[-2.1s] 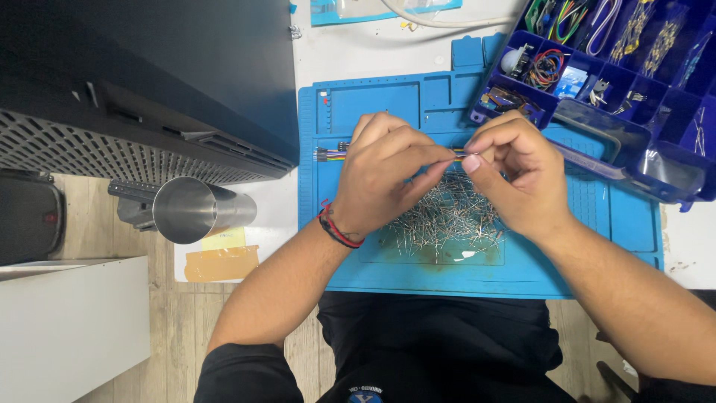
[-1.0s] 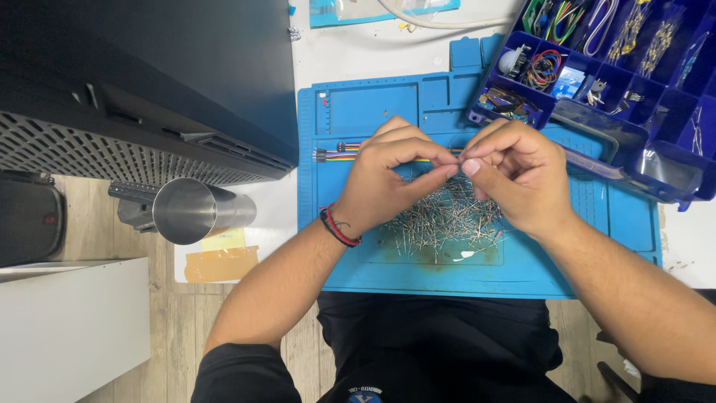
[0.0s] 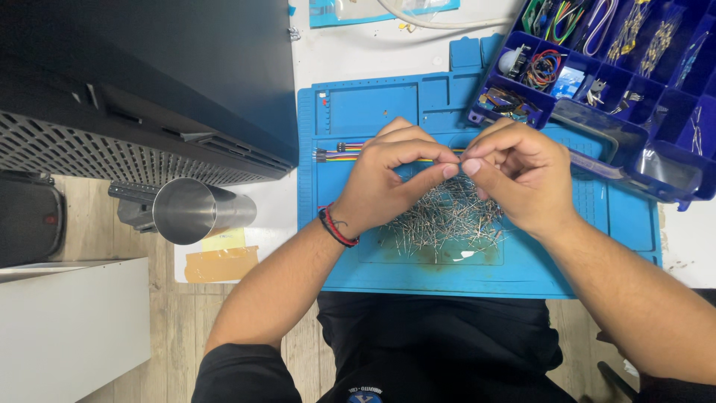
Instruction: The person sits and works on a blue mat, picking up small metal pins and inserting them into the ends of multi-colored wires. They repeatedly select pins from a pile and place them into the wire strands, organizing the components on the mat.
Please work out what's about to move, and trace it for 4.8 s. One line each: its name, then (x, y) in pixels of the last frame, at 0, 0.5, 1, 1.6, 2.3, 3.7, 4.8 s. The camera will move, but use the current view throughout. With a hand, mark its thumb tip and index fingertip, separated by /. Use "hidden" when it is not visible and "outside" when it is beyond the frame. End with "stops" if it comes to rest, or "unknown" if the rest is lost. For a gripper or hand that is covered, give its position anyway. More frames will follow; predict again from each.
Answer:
left hand: (457, 169)/(458, 162) (456, 167)/(459, 159) (455, 167)/(458, 157) (449, 159)/(457, 151) (453, 162)/(465, 158) (441, 153)/(440, 166) (444, 145)/(444, 149)
right hand: (466, 163)/(473, 155) (462, 161)/(464, 155) (460, 162)/(463, 156) (448, 178)/(470, 123) (444, 175)/(458, 126) (666, 90)/(715, 130) (500, 144)/(487, 138)

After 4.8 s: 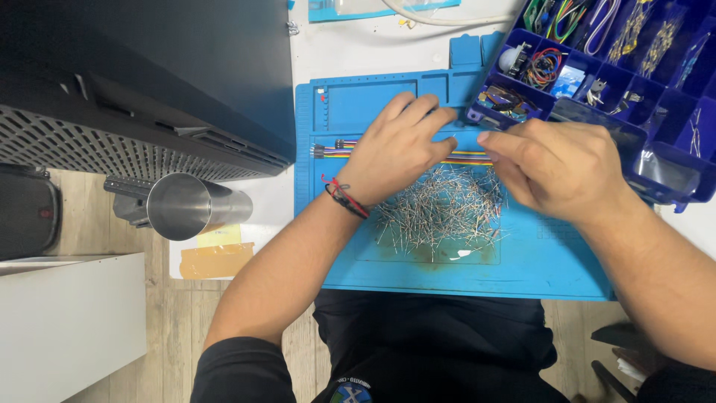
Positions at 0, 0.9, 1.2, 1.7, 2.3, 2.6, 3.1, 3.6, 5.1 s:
left hand: (443, 142)/(442, 147) (446, 146)/(434, 153) (450, 145)/(439, 155) (447, 140)/(440, 144) (400, 130)/(392, 124) (396, 132)/(389, 126) (400, 133)/(394, 128) (404, 128)/(397, 121) (456, 168)/(459, 159)
right hand: (499, 143)/(486, 136) (505, 140)/(485, 133) (509, 140)/(486, 135) (505, 142)/(489, 133) (501, 212)/(517, 175) (434, 308)/(435, 294) (455, 290)/(445, 287) (449, 300)/(447, 290) (465, 159)/(462, 153)

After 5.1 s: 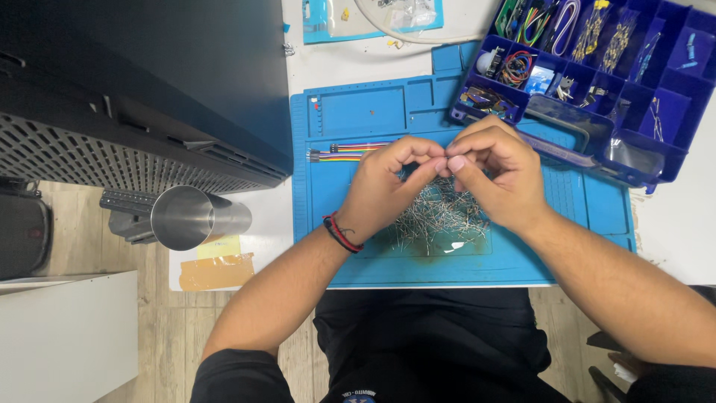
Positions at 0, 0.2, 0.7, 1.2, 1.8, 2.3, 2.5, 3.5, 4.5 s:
small thin metal pin: (446, 157) (446, 160) (448, 160) (453, 164) (455, 162) (448, 161) (444, 160) (450, 174) (450, 172)
left hand: (445, 165)/(448, 156) (445, 165)/(450, 161) (442, 163)/(446, 160) (444, 168)/(445, 163) (439, 162)/(440, 157) (440, 163)/(443, 152) (439, 161)/(437, 149) (444, 173)/(449, 173) (441, 174)/(450, 171)
right hand: (452, 156)/(450, 150) (451, 159)/(449, 155) (453, 161)/(454, 156) (460, 163)/(462, 159) (482, 161)/(494, 140) (453, 159)/(456, 157) (451, 156)/(448, 154) (448, 177)/(454, 170) (451, 169)/(451, 165)

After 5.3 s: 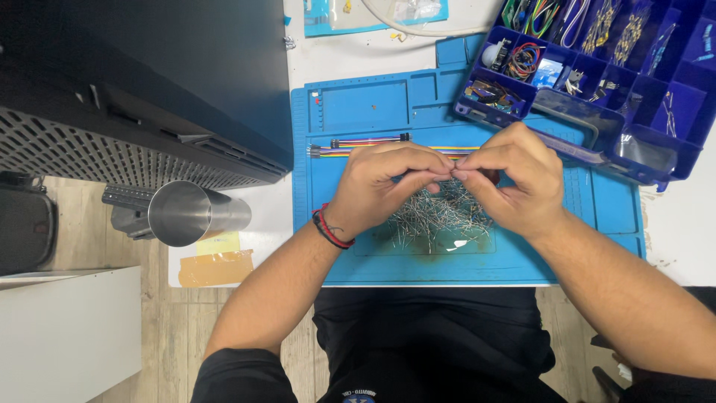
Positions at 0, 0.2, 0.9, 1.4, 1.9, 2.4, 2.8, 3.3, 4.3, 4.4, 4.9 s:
small thin metal pin: (453, 170) (452, 169) (453, 168) (453, 170) (456, 166) (461, 166) (516, 130) hidden hidden hidden hidden
left hand: (442, 172)/(444, 175) (444, 174)/(444, 170) (443, 171)/(447, 165) (445, 173)/(452, 165) (442, 171)/(449, 166) (440, 174)/(448, 164) (420, 145)/(426, 138) (421, 146)/(427, 144) (426, 178)/(424, 168) (422, 181)/(421, 168) (414, 171)/(411, 171)
right hand: (455, 164)/(459, 163) (455, 164)/(461, 163) (455, 165)/(461, 163) (455, 165)/(462, 164) (461, 163)/(471, 162) (465, 163)/(472, 163) (541, 121)/(545, 129) (706, 35)/(708, 39) (572, 105)/(565, 99) (528, 127)/(524, 124) (456, 171)/(454, 161)

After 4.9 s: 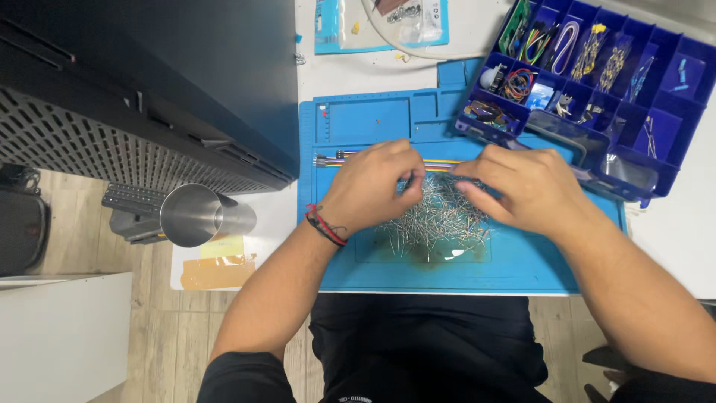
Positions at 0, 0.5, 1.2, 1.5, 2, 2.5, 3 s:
left hand: (417, 182)/(414, 182) (440, 172)/(440, 170) (452, 174)/(457, 169) (451, 173)/(453, 168) (448, 177)/(452, 170) (448, 178)/(453, 174) (443, 178)/(447, 176)
right hand: (457, 183)/(455, 174) (452, 171)/(454, 168) (456, 168)/(459, 169) (456, 165)/(459, 164) (458, 173)/(458, 174) stops

